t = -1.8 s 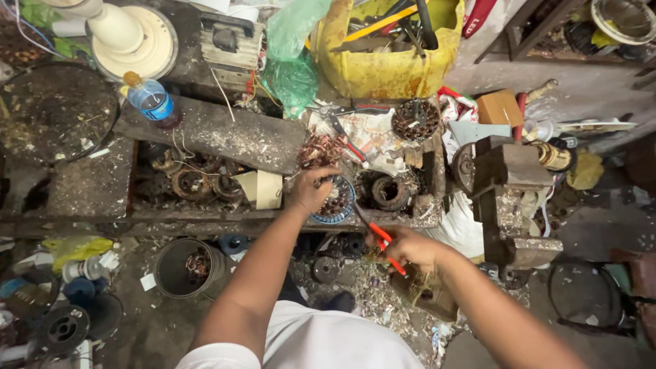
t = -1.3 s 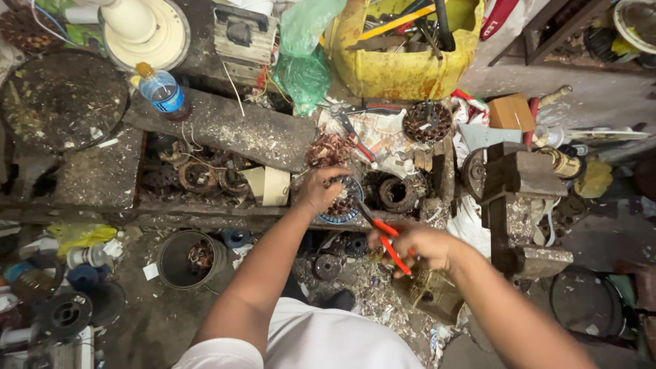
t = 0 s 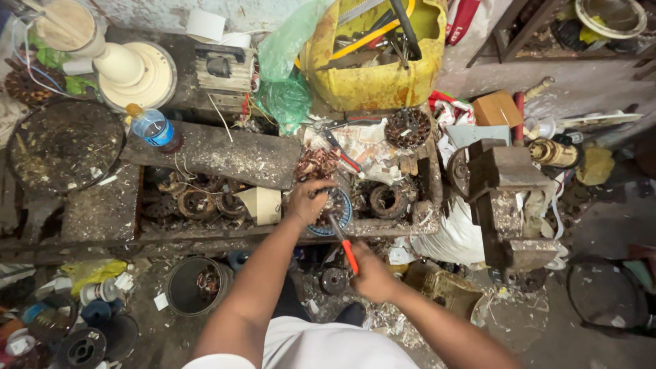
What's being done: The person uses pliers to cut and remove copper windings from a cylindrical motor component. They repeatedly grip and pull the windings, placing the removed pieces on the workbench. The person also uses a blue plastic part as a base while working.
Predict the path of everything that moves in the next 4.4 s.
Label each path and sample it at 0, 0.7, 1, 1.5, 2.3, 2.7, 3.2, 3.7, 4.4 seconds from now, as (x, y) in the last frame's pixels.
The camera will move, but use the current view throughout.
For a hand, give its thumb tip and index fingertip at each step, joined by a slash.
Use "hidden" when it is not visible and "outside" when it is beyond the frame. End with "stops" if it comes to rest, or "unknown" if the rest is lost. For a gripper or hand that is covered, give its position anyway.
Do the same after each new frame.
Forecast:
red-handled long-nose pliers: (345, 244) (455, 331) (451, 365) (371, 249) (378, 228) (367, 240) (450, 323) (424, 303) (384, 250)
left hand: (323, 196)/(333, 186) (314, 206)/(327, 195) (315, 208)/(323, 193) (325, 199)/(333, 187) (332, 205)/(338, 190) (330, 211)/(337, 195) (309, 212)/(322, 195) (324, 212)/(336, 194) (328, 210)/(337, 196)
right hand: (359, 279)/(347, 254) (439, 351)/(446, 330) outside/(436, 359) (395, 289)/(367, 257) (412, 247)/(377, 232) (376, 270)/(369, 242) (443, 338)/(446, 320) (432, 335)/(415, 308) (401, 286)/(379, 258)

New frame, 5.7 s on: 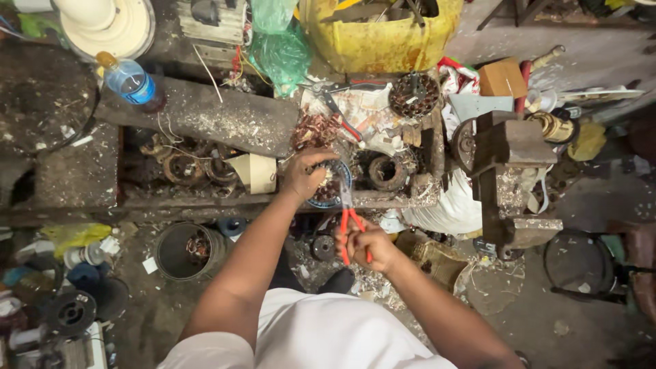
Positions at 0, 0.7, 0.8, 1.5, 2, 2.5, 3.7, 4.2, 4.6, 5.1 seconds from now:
red-handled long-nose pliers: (348, 215) (433, 302) (435, 329) (356, 223) (363, 185) (364, 208) (375, 295) outside (414, 337) (354, 237)
left hand: (322, 172)/(335, 157) (304, 185)/(320, 171) (302, 188)/(316, 173) (320, 161)/(326, 153) (324, 160)/(331, 153) (323, 165)/(332, 158) (369, 156)/(378, 151) unknown
right hand: (355, 246)/(351, 227) (424, 317)/(424, 301) (428, 342)/(426, 327) (372, 260)/(353, 233) (393, 201)/(370, 194) (383, 227)/(373, 224) (376, 312)/(372, 303) outside (403, 345)/(408, 348) (348, 257)/(346, 250)

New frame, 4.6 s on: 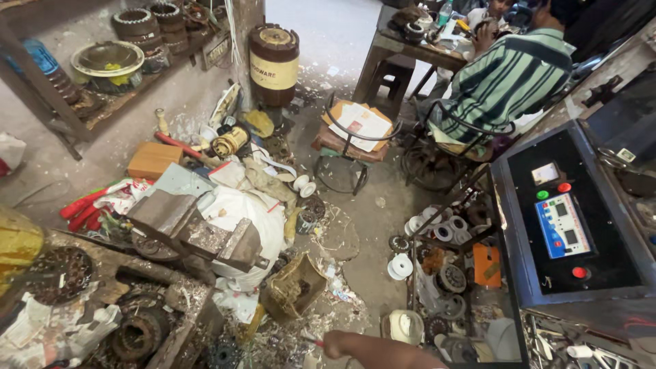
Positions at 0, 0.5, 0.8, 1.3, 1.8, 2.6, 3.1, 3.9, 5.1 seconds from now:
red-handled long-nose pliers: (318, 342) outside outside outside outside outside (243, 341) outside outside
right hand: (321, 358)/(326, 353) outside outside outside outside outside (254, 353)/(239, 346) outside outside

